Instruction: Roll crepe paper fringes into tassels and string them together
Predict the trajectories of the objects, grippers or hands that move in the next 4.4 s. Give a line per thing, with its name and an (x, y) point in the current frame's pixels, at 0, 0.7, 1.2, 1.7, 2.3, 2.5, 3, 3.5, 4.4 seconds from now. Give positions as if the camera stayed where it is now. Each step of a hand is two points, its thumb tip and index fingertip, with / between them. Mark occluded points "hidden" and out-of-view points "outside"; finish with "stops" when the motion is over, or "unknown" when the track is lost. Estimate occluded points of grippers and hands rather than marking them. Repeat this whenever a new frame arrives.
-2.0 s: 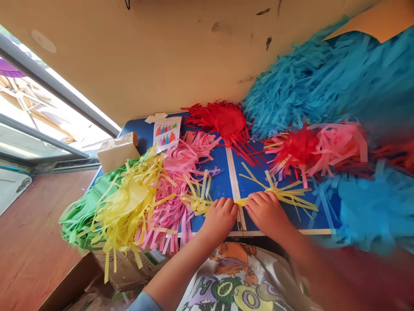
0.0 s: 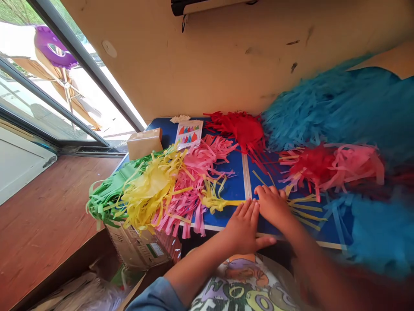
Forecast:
yellow crepe paper tassel: (249, 203) (238, 200) (239, 206) (241, 207) (242, 207) (243, 207) (242, 205) (247, 205) (251, 206)
left hand: (266, 231)/(257, 200) (244, 230)/(232, 198) (242, 229)/(235, 204) (240, 213)/(238, 212) (240, 211)/(238, 211) (241, 211)/(238, 211) (231, 207)/(231, 206) (229, 205)/(228, 204) (246, 212)/(247, 203)
right hand: (260, 197)/(257, 195) (237, 225)/(240, 201) (249, 208)/(243, 203) (254, 208)/(245, 210) (253, 206)/(247, 209) (251, 208)/(248, 210) (253, 206)/(254, 207) (266, 205)/(266, 211) unknown

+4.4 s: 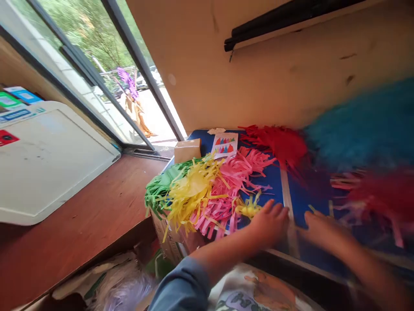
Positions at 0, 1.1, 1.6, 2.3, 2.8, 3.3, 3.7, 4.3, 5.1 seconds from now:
yellow crepe paper tassel: (292, 225) (276, 220) (283, 224) (284, 224) (284, 223) (287, 220) (290, 230) (296, 246) (289, 263)
left hand: (286, 229)/(287, 220) (270, 242)/(271, 215) (273, 245)/(270, 214) (271, 229)/(265, 214) (275, 221)/(272, 221) (280, 221)/(277, 223) (288, 228)/(289, 227) (292, 235)/(296, 233) (296, 246)/(301, 242)

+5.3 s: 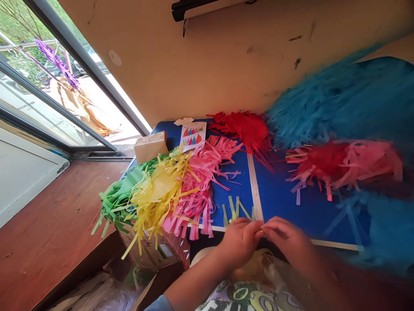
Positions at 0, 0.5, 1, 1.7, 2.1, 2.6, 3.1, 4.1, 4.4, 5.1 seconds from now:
yellow crepe paper tassel: (257, 246) (258, 247) (243, 249) (222, 244) (222, 246) (217, 242) (234, 233) (238, 237) (238, 236) (233, 241)
left hand: (263, 233)/(265, 225) (267, 243)/(269, 228) (249, 224)/(246, 230) (224, 211)/(225, 217) (225, 213)/(224, 218) (220, 210)/(226, 214) (240, 202)/(238, 207) (248, 213)/(248, 216) (248, 214)/(250, 218) (247, 221)/(246, 221)
right hand: (264, 226)/(261, 232) (266, 234)/(268, 244) (242, 166)/(241, 164) (240, 159)/(238, 157) (238, 165)/(234, 160) (243, 165)/(243, 164) (243, 203)/(244, 201) (249, 211)/(247, 211) (252, 208)/(251, 207) (245, 215)/(245, 219)

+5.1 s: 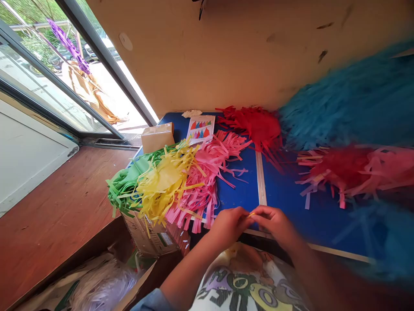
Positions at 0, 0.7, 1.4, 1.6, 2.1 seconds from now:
yellow crepe paper tassel: (237, 238) (244, 239) (256, 232) (254, 234) (256, 228)
left hand: (252, 220)/(251, 220) (250, 235)/(251, 236) (254, 237)/(251, 234) (254, 235)/(252, 232) (255, 229)/(255, 228)
right hand: (251, 214)/(250, 218) (252, 227)/(252, 231) (268, 220)/(269, 225) stops

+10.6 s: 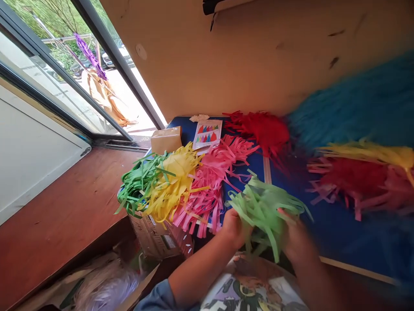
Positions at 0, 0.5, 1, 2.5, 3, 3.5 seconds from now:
light green crepe paper fringe: (264, 210) (261, 211) (295, 204) (257, 217) (269, 208) (268, 199)
left hand: (249, 208)/(254, 203) (237, 194)/(244, 195) (250, 222)/(254, 208) (248, 207)/(245, 202) (235, 220)/(237, 203) unknown
right hand: (277, 207)/(273, 209) (275, 208)/(273, 209) (297, 214)/(292, 210) (275, 204)/(275, 201) (294, 199)/(292, 200) (293, 205)/(296, 206)

